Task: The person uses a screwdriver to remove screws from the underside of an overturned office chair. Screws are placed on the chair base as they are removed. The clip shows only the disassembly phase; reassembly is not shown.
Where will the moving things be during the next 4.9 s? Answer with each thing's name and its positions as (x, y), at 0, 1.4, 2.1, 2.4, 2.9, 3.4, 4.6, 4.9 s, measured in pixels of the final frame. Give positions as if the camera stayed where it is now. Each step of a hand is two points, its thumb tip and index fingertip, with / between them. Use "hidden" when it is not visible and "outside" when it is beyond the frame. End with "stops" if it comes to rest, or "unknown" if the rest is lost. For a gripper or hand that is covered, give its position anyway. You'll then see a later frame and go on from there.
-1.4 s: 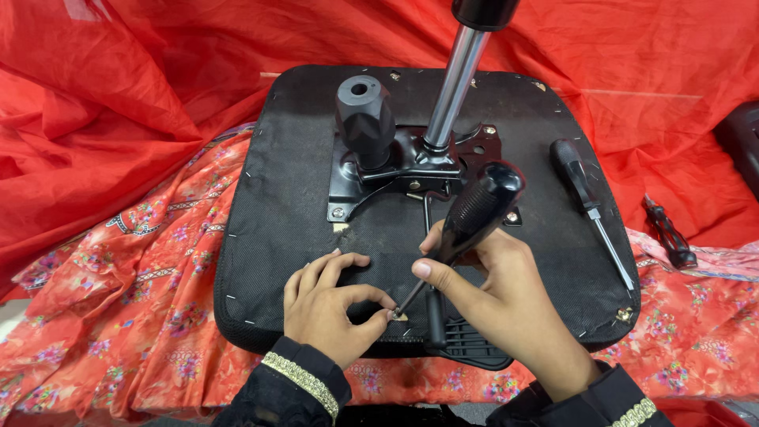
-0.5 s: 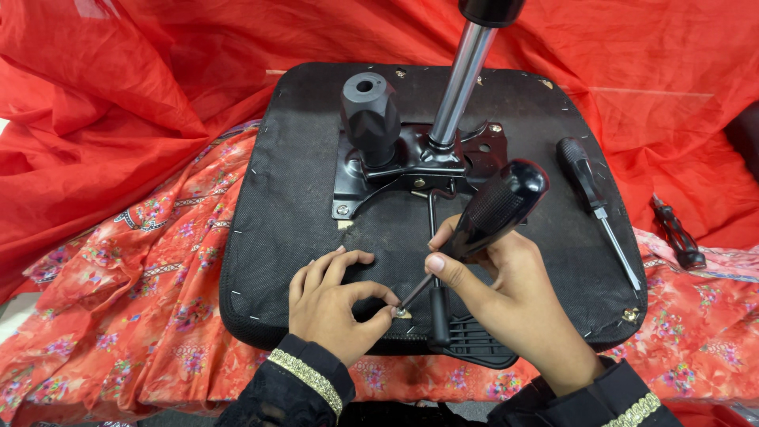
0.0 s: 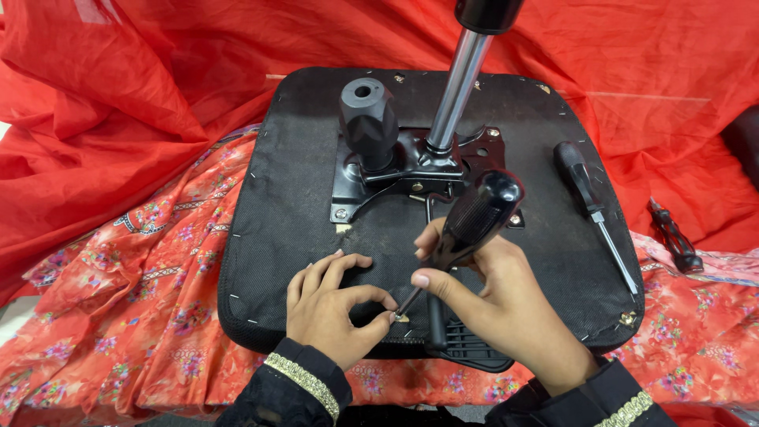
large black ribbed-handle screwdriver: (465, 231) (459, 231) (452, 228) (409, 226) (408, 228) (426, 227) (441, 224) (458, 222)
right hand: (417, 279)/(424, 245) (423, 271)/(429, 220) (407, 265)/(415, 232) (403, 278)/(392, 239) (398, 278)/(398, 233) (398, 273)/(405, 223) (404, 260)/(449, 162) (437, 249)/(492, 152)

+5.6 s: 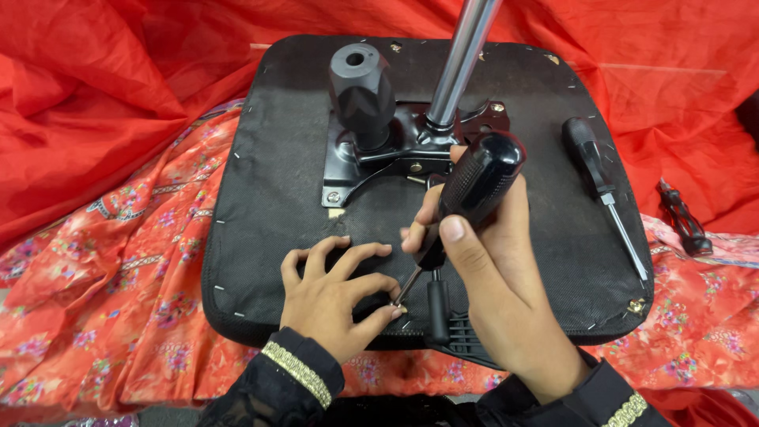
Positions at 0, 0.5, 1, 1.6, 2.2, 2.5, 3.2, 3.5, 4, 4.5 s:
large black ribbed-handle screwdriver: (468, 198) (439, 205) (434, 198) (439, 207) (434, 205) (425, 196) (432, 195) (418, 188) (417, 205) (448, 201)
right hand: (445, 226)/(459, 154) (412, 239)/(432, 182) (410, 229)/(430, 178) (399, 238)/(427, 181) (397, 239)/(420, 174) (384, 243)/(410, 167) (376, 247)/(415, 163) (404, 228)/(410, 186) (381, 237)/(407, 189) (401, 223)/(430, 172)

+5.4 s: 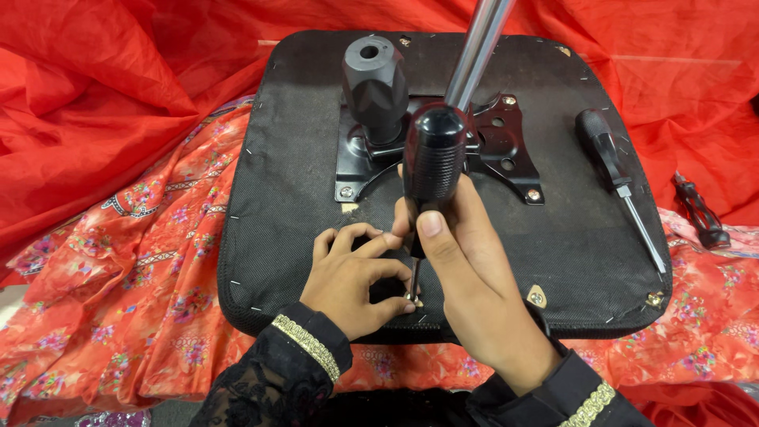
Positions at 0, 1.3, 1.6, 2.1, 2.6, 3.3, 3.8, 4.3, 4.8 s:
large black ribbed-handle screwdriver: (429, 177) (413, 180) (426, 181) (440, 187) (458, 191) (471, 194) (463, 188) (449, 187) (460, 189)
left hand: (409, 312)/(404, 287) (400, 204)/(432, 131) (445, 229)/(442, 131) (464, 236)/(462, 134) (479, 243)/(481, 144) (474, 231)/(469, 145) (483, 224)/(479, 152) (476, 237)/(488, 123) (464, 222)/(451, 169)
right hand: (420, 220)/(405, 176) (399, 234)/(401, 179) (404, 242)/(398, 197) (418, 251)/(414, 181) (419, 255)/(418, 183) (435, 263)/(435, 203) (438, 252)/(438, 194) (443, 255)/(422, 210) (438, 264)/(450, 183)

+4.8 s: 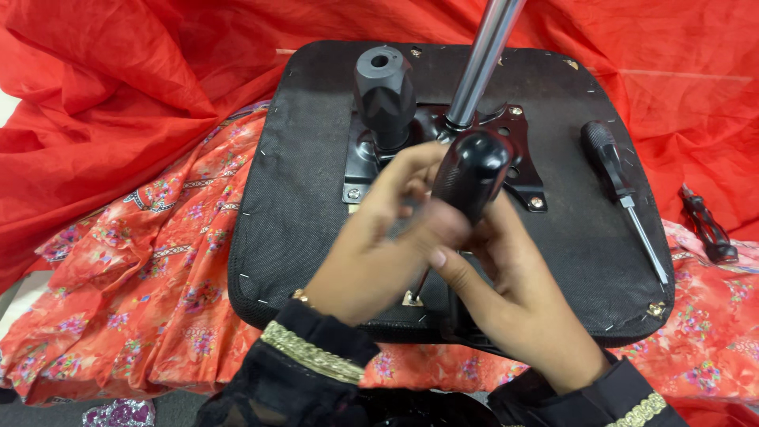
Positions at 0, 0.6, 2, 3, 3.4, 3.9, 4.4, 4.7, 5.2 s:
large black ribbed-handle screwdriver: (464, 191) (465, 182) (498, 184) (468, 190) (467, 206) (507, 201) (495, 209) (477, 195) (437, 196)
left hand: (465, 220)/(456, 171) (405, 312)/(407, 289) (418, 312)/(407, 298) (420, 311)/(406, 291) (423, 312)/(401, 295) (425, 312)/(405, 297) (424, 313)/(408, 298) (427, 325)/(408, 286) (430, 315)/(401, 296)
right hand: (442, 263)/(455, 185) (439, 245)/(439, 193) (456, 237)/(460, 192) (431, 260)/(426, 217) (415, 256)/(418, 215) (441, 246)/(452, 206) (426, 254)/(441, 212) (438, 257)/(440, 204) (425, 257)/(413, 219)

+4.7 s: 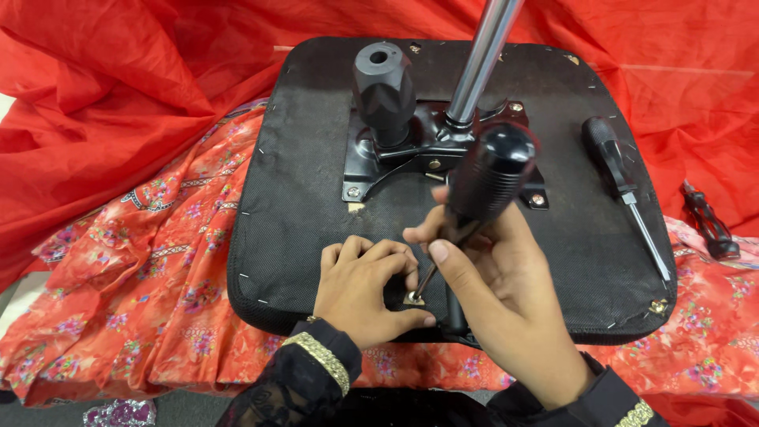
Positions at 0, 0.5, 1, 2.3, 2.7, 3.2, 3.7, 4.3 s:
large black ribbed-handle screwdriver: (479, 190) (438, 190) (451, 185) (433, 186) (394, 196) (456, 168) (476, 181) (511, 179)
left hand: (428, 320)/(409, 282) (430, 311)/(402, 292) (424, 305)/(409, 294) (425, 304)/(405, 284) (422, 302)/(411, 286) (417, 304)/(422, 291) (424, 306)/(406, 299) (424, 296)/(412, 294)
right hand: (440, 253)/(442, 199) (427, 252)/(414, 214) (420, 244)/(424, 195) (387, 275)/(392, 210) (395, 253)/(384, 229) (422, 231)/(431, 202) (420, 247)/(425, 215) (435, 238)/(447, 203)

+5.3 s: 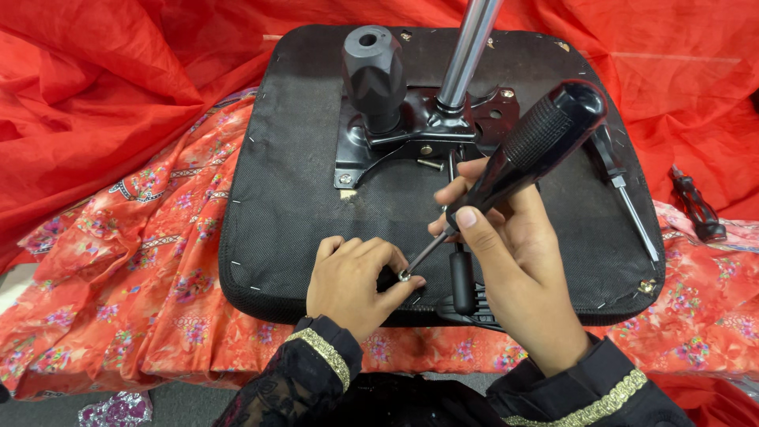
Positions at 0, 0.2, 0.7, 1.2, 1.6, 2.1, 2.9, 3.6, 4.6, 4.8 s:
large black ribbed-handle screwdriver: (519, 163) (524, 160) (552, 159) (557, 165) (530, 169) (537, 173) (545, 164) (518, 171) (490, 162) (467, 162)
left hand: (422, 283)/(398, 277) (412, 287)/(416, 271) (417, 276)/(406, 275) (407, 286)/(413, 272) (404, 283)/(406, 278) (409, 277)/(404, 274) (416, 282)/(406, 276) (416, 281)/(406, 274) (415, 288)/(412, 269) (408, 284)/(412, 280)
right hand: (464, 216)/(463, 171) (468, 215)/(472, 172) (498, 199)/(508, 168) (502, 201)/(513, 171) (471, 217)/(483, 177) (466, 225)/(486, 180) (471, 221)/(490, 177) (450, 228)/(468, 182) (415, 226)/(431, 188) (413, 240)/(432, 180)

